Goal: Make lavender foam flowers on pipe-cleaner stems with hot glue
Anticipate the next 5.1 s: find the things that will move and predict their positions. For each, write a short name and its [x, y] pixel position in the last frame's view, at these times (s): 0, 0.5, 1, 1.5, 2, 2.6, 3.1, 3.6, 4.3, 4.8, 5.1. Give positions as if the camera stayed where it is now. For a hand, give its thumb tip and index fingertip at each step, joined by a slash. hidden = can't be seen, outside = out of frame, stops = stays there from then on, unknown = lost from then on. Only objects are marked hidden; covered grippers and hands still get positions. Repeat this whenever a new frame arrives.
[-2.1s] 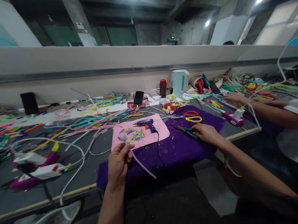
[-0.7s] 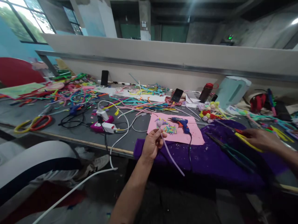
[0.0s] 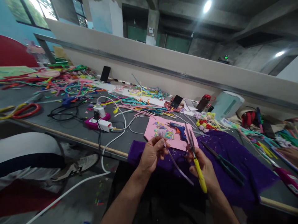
scissors with yellow and red handles: [194, 156] [183, 160] [181, 161] [181, 161] [182, 160] [182, 160] [185, 160] [189, 162] [180, 163] stops
left hand: [164, 140]/[165, 140] [170, 148]/[168, 149] [171, 150]/[170, 151] [170, 150]/[170, 150] [169, 150]/[168, 150] [169, 150]/[168, 150] [168, 148]/[165, 149] [167, 147]/[167, 148] [169, 149]/[166, 152] [170, 150]/[167, 152] [171, 150]/[168, 152]
right hand: [188, 165]/[189, 150] [180, 172]/[185, 155] [179, 170]/[184, 158] [179, 170]/[184, 159] [180, 168]/[184, 160] [182, 168]/[183, 161] [181, 170]/[185, 161] [185, 172]/[188, 163] [179, 172]/[182, 161] stops

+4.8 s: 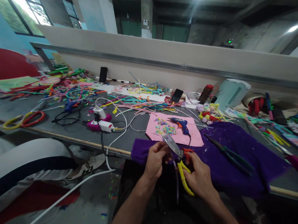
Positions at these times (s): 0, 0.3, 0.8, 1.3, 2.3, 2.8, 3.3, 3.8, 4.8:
scissors with yellow and red handles: [181, 157] [181, 157] [181, 157] [181, 158] [185, 162] [184, 160] [183, 160] [183, 161] [186, 153]
right hand: [181, 167]/[183, 155] [181, 167]/[183, 155] [180, 166]/[182, 156] [183, 166]/[183, 157] [185, 170]/[187, 159] [185, 170]/[186, 159] [185, 169]/[186, 158] [185, 169]/[186, 161] [178, 163]/[181, 155]

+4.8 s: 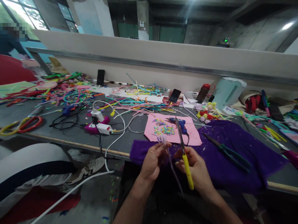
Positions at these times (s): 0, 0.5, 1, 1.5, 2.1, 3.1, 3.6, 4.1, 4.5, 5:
scissors with yellow and red handles: [184, 153] [178, 145] [182, 156] [179, 160] [179, 160] [179, 160] [180, 161] [185, 163] [182, 161] [182, 162]
right hand: [176, 163]/[180, 155] [169, 154]/[173, 148] [180, 168]/[181, 154] [178, 169]/[182, 157] [178, 169]/[182, 157] [180, 169]/[181, 159] [182, 170]/[183, 161] [186, 174]/[188, 163] [183, 171]/[185, 160] [183, 172]/[185, 161]

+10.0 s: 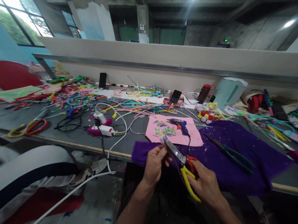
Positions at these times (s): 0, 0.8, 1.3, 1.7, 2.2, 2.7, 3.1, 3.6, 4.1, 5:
lavender flower on pipe-cleaner stem: [165, 146] [165, 146] [165, 147] [165, 147] [166, 147] [165, 147] [166, 149] [169, 152] [178, 152] [179, 152]
scissors with yellow and red handles: [184, 164] [188, 165] [185, 164] [185, 164] [185, 164] [188, 165] [188, 164] [208, 145] [217, 142] [227, 138]
left hand: [168, 148]/[170, 148] [165, 146]/[168, 147] [168, 148]/[170, 148] [168, 148]/[170, 149] [168, 148]/[170, 150] [167, 148]/[169, 148] [167, 149]/[169, 150] [170, 153]/[173, 151] [178, 155]/[180, 157] [179, 157]/[180, 158]
right hand: [187, 173]/[187, 165] [190, 174]/[190, 164] [188, 173]/[189, 164] [188, 173]/[188, 165] [189, 173]/[188, 166] [189, 174]/[189, 165] [189, 174]/[189, 165] [211, 151]/[216, 147] [220, 146]/[226, 145] [231, 142]/[231, 138]

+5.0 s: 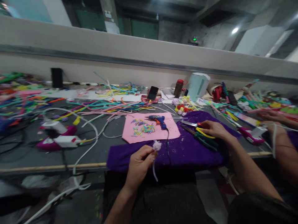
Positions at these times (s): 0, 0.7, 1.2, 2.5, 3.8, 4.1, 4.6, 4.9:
lavender flower on pipe-cleaner stem: [156, 150] [160, 152] [160, 151] [153, 148] [153, 151] [154, 150] [146, 145] [143, 146]
scissors with yellow and red handles: [198, 128] [192, 130] stops
left hand: [156, 155]/[157, 156] [157, 159]/[161, 156] [156, 157]/[159, 153] [153, 149]/[154, 157] [150, 146]/[156, 158] [151, 149]/[155, 154] [147, 147]/[148, 146] [145, 148]/[146, 145]
right hand: [201, 130]/[201, 127] [161, 166]/[154, 145] [159, 158]/[155, 149] [155, 146]/[150, 142] [153, 147]/[150, 144] [153, 147]/[151, 143] [153, 147]/[152, 149] [143, 157]/[143, 158]

